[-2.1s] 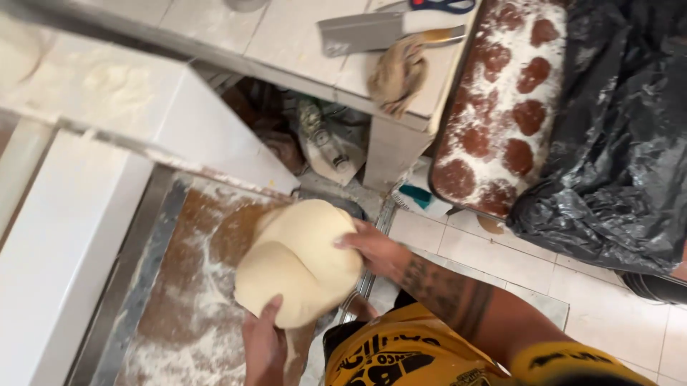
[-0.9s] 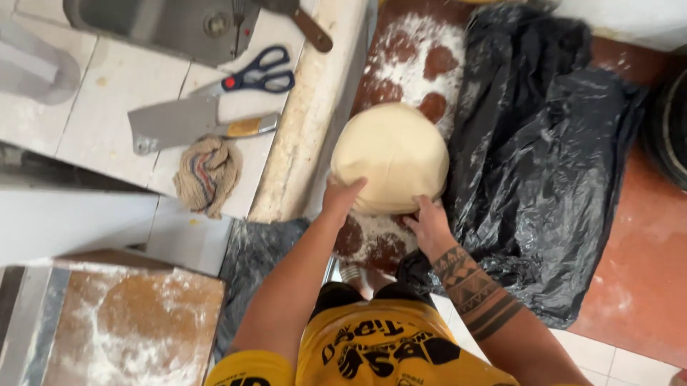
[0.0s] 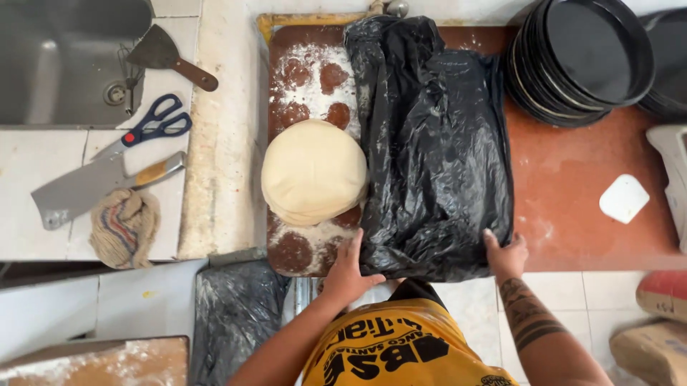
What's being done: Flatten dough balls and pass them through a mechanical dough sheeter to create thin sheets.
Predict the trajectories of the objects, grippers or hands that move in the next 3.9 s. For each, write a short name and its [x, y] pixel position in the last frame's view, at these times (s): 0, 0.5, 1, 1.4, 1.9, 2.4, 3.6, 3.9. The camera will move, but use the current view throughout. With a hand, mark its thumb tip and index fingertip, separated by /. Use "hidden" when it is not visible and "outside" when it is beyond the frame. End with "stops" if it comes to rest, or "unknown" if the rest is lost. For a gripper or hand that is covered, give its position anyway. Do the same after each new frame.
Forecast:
black plastic cover sheet: [432, 155] [424, 146] [419, 111] [432, 100] [421, 107] stops
left hand: [386, 278]/[359, 228] [375, 196]/[364, 198] [401, 163]/[384, 126] [439, 126]/[444, 94] [396, 246]/[373, 230] [356, 318]/[341, 309] unknown
right hand: [484, 234]/[514, 233] [482, 201]/[488, 171] [480, 75]/[473, 72] [439, 177]/[437, 144] [459, 199]/[461, 184] [430, 210]/[425, 199] outside outside

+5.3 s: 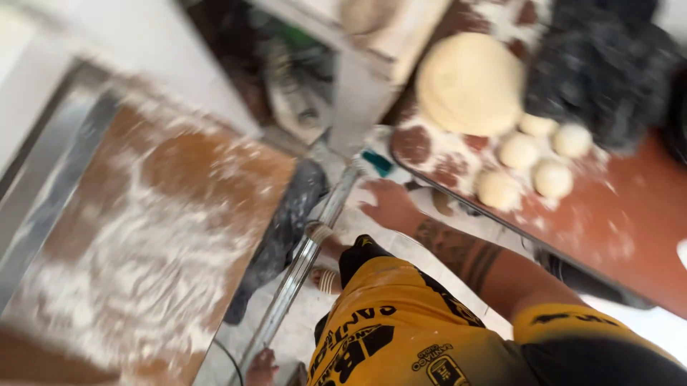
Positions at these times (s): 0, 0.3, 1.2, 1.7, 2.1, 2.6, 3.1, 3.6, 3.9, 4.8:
dough ball: [498, 190] [498, 190] [505, 199] [295, 264] [145, 321] [132, 331] [129, 323] [120, 334] [136, 321] [112, 333]
dough ball: [553, 179] [553, 179] [549, 186] [385, 206] [188, 246] [170, 254] [170, 252] [177, 254] [178, 249] [155, 250]
left hand: [279, 363]/[274, 340] [320, 290]/[312, 284] [508, 208]/[495, 184] [302, 268]/[272, 262] [140, 324]/[116, 331] [127, 298]/[88, 292] [108, 280]/[86, 272] [119, 291]/[92, 282] [135, 294]/[100, 282] [116, 310]/[88, 310]
right hand: [358, 206]/[359, 188] [504, 209]/[504, 204] [545, 183]/[562, 167] [384, 207]/[382, 187] [182, 248]/[174, 227] [146, 273]/[100, 260] [122, 257]/[84, 245] [134, 276]/[95, 257] [149, 256]/[112, 233] [126, 266]/[108, 253]

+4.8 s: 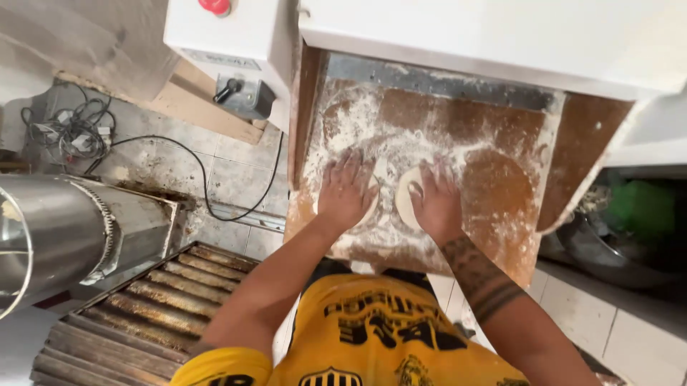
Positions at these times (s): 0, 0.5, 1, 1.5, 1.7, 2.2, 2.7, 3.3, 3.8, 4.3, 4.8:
dough ball: [352, 198] [349, 202] [346, 201] [360, 208] [360, 201] [351, 208] [332, 152] stops
dough ball: [421, 198] [427, 204] [430, 201] [418, 205] [421, 207] [359, 119] stops
left hand: [373, 197]/[366, 170] [383, 185]/[383, 156] [388, 200]/[394, 171] [382, 183]/[380, 158] [361, 197]/[354, 169] [347, 202]/[341, 187] [388, 239]/[394, 221] outside outside outside outside
right hand: [414, 194]/[422, 174] [395, 179]/[407, 148] [388, 192]/[395, 166] [405, 183]/[417, 153] [417, 201]/[427, 183] [393, 186]/[406, 172] outside outside outside outside outside

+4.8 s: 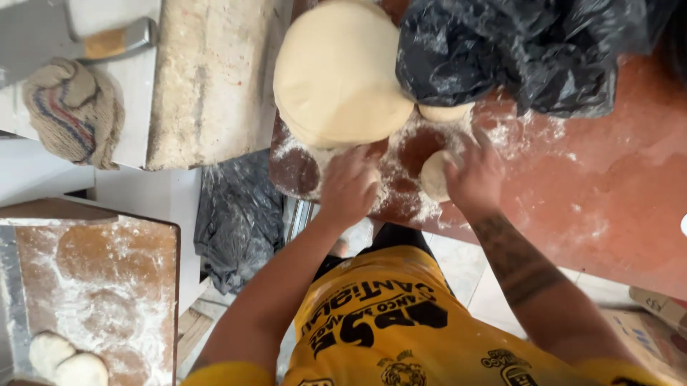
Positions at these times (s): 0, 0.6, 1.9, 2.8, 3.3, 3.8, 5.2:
dough ball: [360, 184] [360, 176] [352, 180] [363, 180] [361, 205] [179, 350] outside
dough ball: [441, 176] [448, 171] [470, 161] [462, 185] [457, 178] hidden [164, 290]
left hand: [380, 180]/[378, 156] [397, 196]/[403, 162] [362, 202]/[363, 196] [404, 185]/[418, 152] [377, 180]/[375, 177] [208, 317]/[199, 304] [115, 355]/[106, 344]
right hand: [444, 159]/[467, 136] [404, 166]/[420, 136] [456, 199]/[456, 190] [416, 151]/[442, 125] [462, 180]/[484, 150] unknown

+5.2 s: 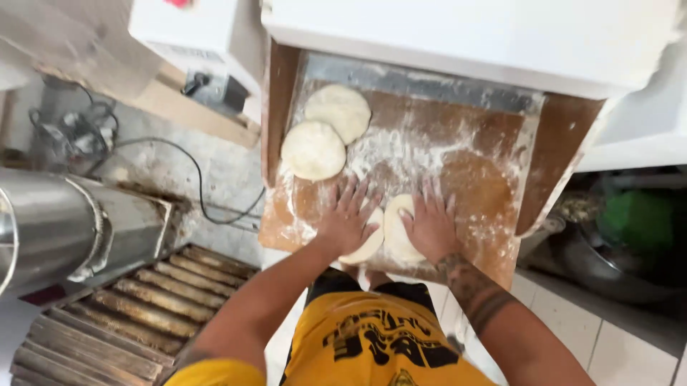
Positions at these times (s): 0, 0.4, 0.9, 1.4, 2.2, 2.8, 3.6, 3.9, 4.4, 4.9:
dough ball: [360, 235] [349, 216] [353, 189] [353, 210] [298, 183] [301, 168] stops
dough ball: [409, 228] [424, 211] [416, 191] [418, 207] outside outside [435, 77] [424, 103] [416, 139] outside
left hand: [378, 221]/[376, 194] [359, 209]/[355, 189] [366, 225]/[362, 203] [372, 201]/[373, 178] [311, 166]/[313, 152] [383, 109]/[378, 103] [410, 62]/[399, 66] [395, 124]/[389, 127] [395, 159]/[384, 166] outside
right hand: [400, 207]/[416, 184] [434, 212]/[430, 187] [403, 222]/[401, 210] [400, 181]/[408, 160] outside [455, 113]/[451, 109] [443, 72]/[443, 79] [442, 140]/[443, 148] [468, 168]/[462, 169] outside

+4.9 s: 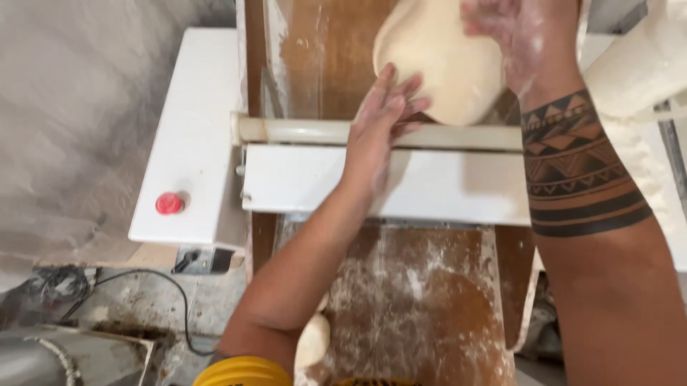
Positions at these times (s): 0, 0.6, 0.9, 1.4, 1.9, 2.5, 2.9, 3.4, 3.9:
dough ball: [311, 340] [311, 340] [311, 340] [311, 340] [311, 340] [311, 340] [301, 350] [305, 364] hidden
dough ball: [442, 59] [415, 67] [400, 117] [396, 233] [420, 297] [459, 343] [445, 333] stops
left hand: [399, 101]/[392, 68] [391, 95]/[371, 87] [378, 248]/[385, 242] [347, 217]/[360, 214] [379, 302]/[377, 301] [407, 373]/[407, 365] [318, 364]/[308, 350] [316, 353]/[311, 330] unknown
right hand: outside [440, 102]/[446, 84] [443, 236]/[417, 233] [446, 225]/[437, 220] [483, 313]/[479, 306] [522, 383]/[517, 367] outside/[479, 384] [402, 384]/[403, 370] [419, 356]/[418, 342]

